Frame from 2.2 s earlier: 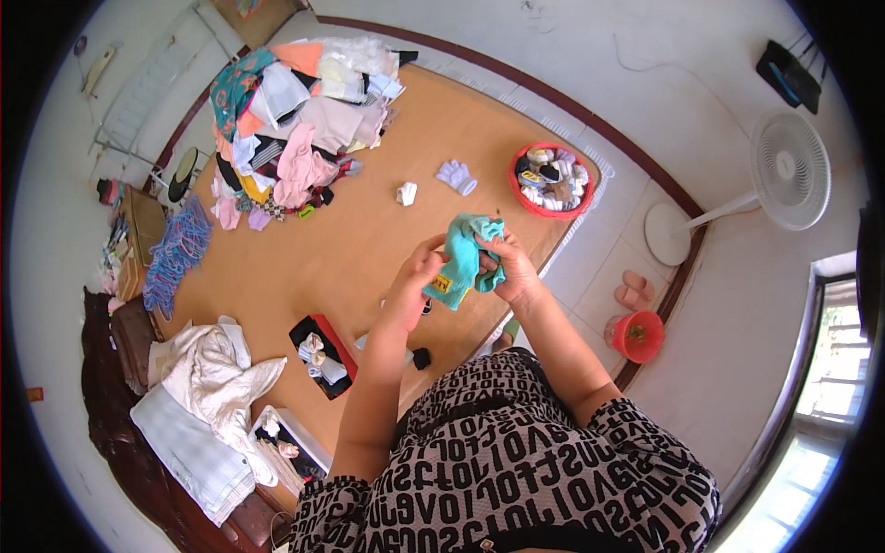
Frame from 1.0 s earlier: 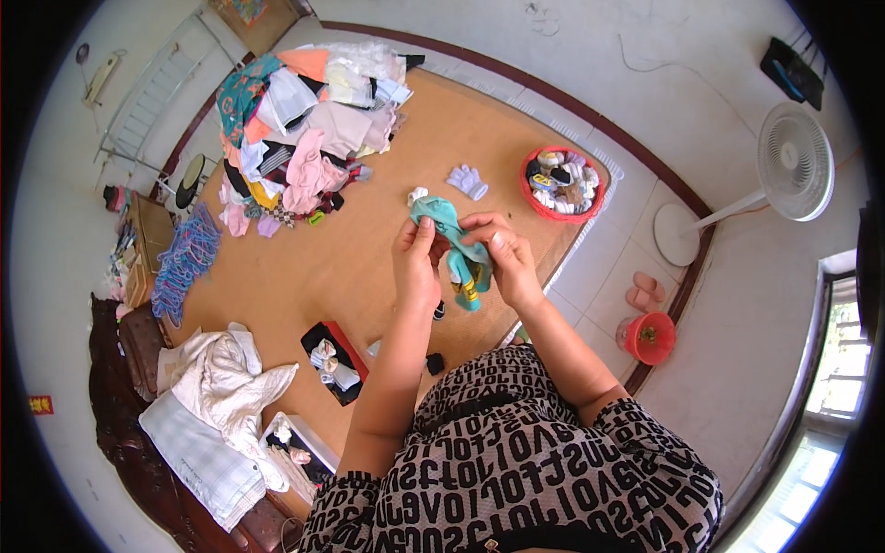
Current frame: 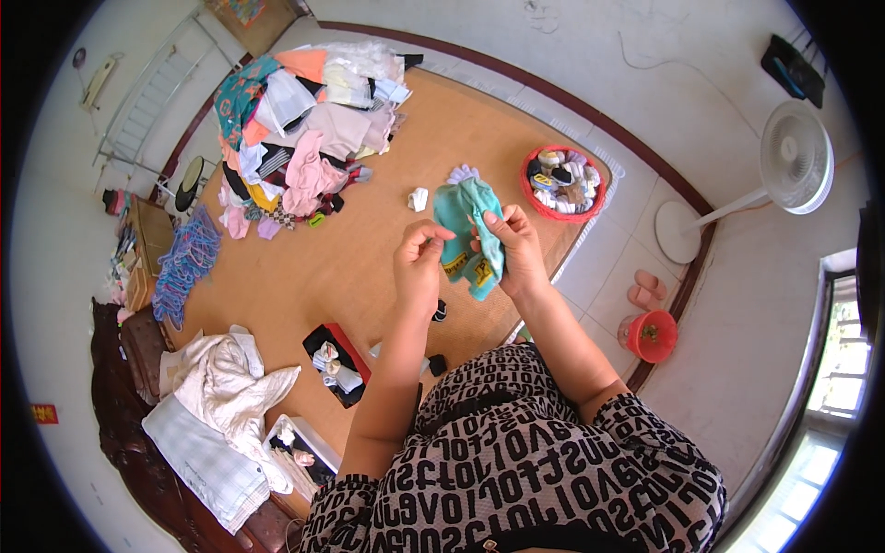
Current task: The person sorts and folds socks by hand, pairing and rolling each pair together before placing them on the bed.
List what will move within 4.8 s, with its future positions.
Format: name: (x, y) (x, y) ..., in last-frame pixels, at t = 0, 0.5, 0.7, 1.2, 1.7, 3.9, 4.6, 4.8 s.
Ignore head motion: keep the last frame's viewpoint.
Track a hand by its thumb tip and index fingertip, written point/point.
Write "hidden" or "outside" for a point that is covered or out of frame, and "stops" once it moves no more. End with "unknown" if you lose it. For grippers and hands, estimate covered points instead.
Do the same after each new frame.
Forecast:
teal socks with yellow label: (469, 232) (472, 229) (470, 230) (474, 252) (476, 234) (464, 242) (450, 280) (447, 280)
left hand: (442, 237)/(444, 234) (454, 235)/(450, 239) (458, 239)/(450, 243) (451, 244)/(447, 246) (456, 246)/(458, 244) (437, 246)/(459, 247) (435, 247)/(452, 249) (432, 246)/(446, 256)
right hand: (490, 213)/(500, 221) (499, 212)/(509, 222) (505, 202)/(493, 211) (489, 201)/(489, 207) (507, 190)/(514, 177) (431, 274)/(425, 265) (442, 243)/(443, 234) (450, 227)/(450, 225)

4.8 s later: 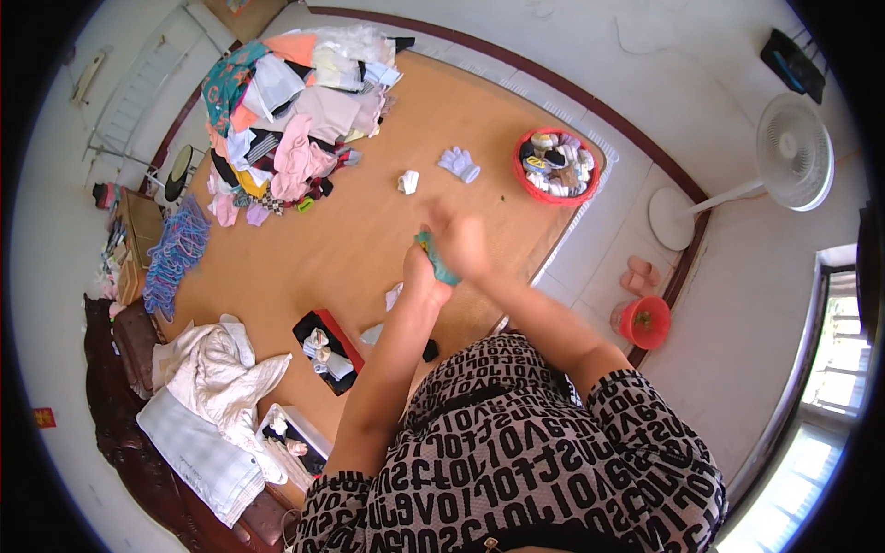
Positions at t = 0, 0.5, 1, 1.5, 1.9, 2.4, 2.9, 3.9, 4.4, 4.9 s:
teal socks with yellow label: (437, 261) (449, 247) (464, 230) (467, 230) (469, 230) (479, 213) (475, 213) (484, 226) (468, 208) (452, 242)
left hand: (422, 227)/(436, 237) (457, 237)/(436, 202) (458, 224)/(450, 231) (462, 223)/(448, 234) (454, 226)/(449, 232) (477, 244)/(464, 221) (456, 237)/(454, 239) (454, 274)/(444, 284) (445, 237)/(442, 245) (455, 235)/(461, 232)
right hand: (440, 207)/(440, 205) (425, 208)/(421, 207) (502, 149)/(499, 157) (477, 192)/(473, 192) (474, 188)/(474, 190) (493, 166)/(495, 164) (501, 163)/(504, 164) (537, 143)/(537, 144) (466, 186)/(467, 168) (490, 291)/(476, 286)

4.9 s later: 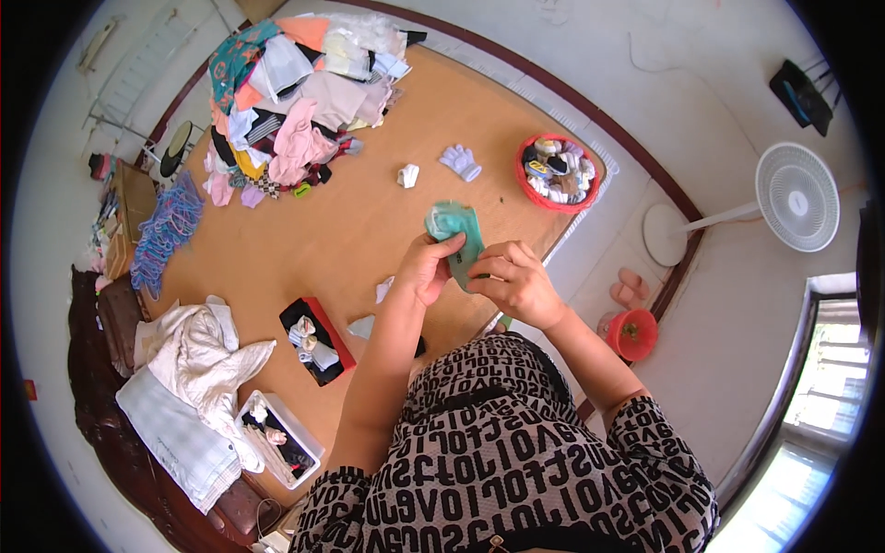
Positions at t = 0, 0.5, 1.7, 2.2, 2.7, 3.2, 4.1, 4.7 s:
teal socks with yellow label: (456, 238) (470, 230) (466, 234) (463, 232) (482, 239) (474, 245) (488, 270) (468, 258)
left hand: (459, 230)/(464, 228) (457, 230)/(469, 225) (455, 241)/(469, 231) (467, 255)/(468, 235) (472, 262)/(486, 241) (474, 262)/(478, 245) (464, 257)/(468, 247) (465, 249)/(467, 240)
right hand: (491, 290)/(478, 284) (478, 256)/(493, 234) (482, 257)/(493, 250) (493, 270)/(485, 254) (492, 254)/(505, 244) (499, 251)/(491, 232) (497, 277)/(495, 250) (470, 272)/(463, 244)

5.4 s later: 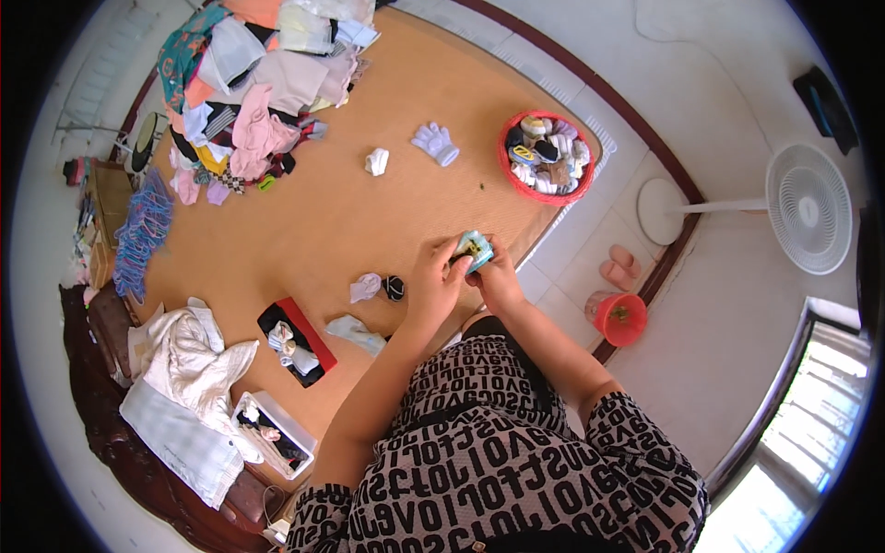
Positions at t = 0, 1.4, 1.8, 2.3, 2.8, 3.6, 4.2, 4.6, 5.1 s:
teal socks with yellow label: (473, 250) (534, 174) stops
black socks with white stripes: (394, 288) (412, 289) (390, 311) (386, 320) (406, 305) (419, 240) (405, 250) (387, 226) (388, 216)
left hand: (464, 255)/(459, 233) (412, 296)/(404, 298) (386, 316)/(379, 306) (368, 326)/(367, 318) (358, 281)/(383, 280) (327, 267)/(326, 228) (374, 258)/(359, 196) (292, 237)/(282, 198) (276, 241)/(268, 203)
right hand: (470, 255)/(475, 240) (436, 294)/(436, 287) (399, 306)/(395, 305) (401, 319)/(393, 292) (411, 289)/(394, 287) (506, 190)/(486, 182) (419, 292)/(408, 243) (488, 229)/(489, 217) (505, 198)/(508, 190)

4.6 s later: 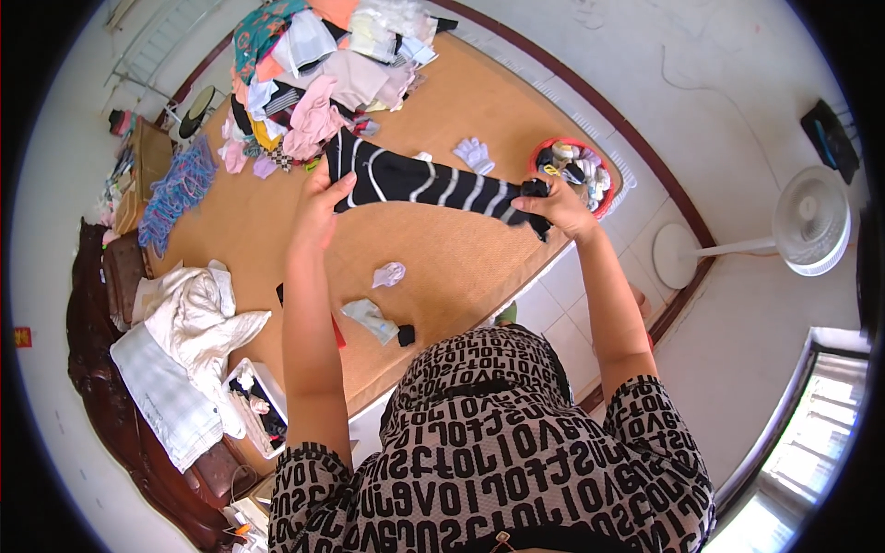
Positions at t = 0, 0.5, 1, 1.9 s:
black socks with white stripes: (431, 184) (434, 176) (407, 178) (435, 214)
left hand: (350, 174)/(348, 144) (333, 178)/(333, 149) (367, 174)/(402, 168) (395, 203)/(410, 199)
right hand: (516, 204)/(517, 197) (532, 179)/(536, 175) (460, 202)/(478, 183) (463, 202)/(466, 192)

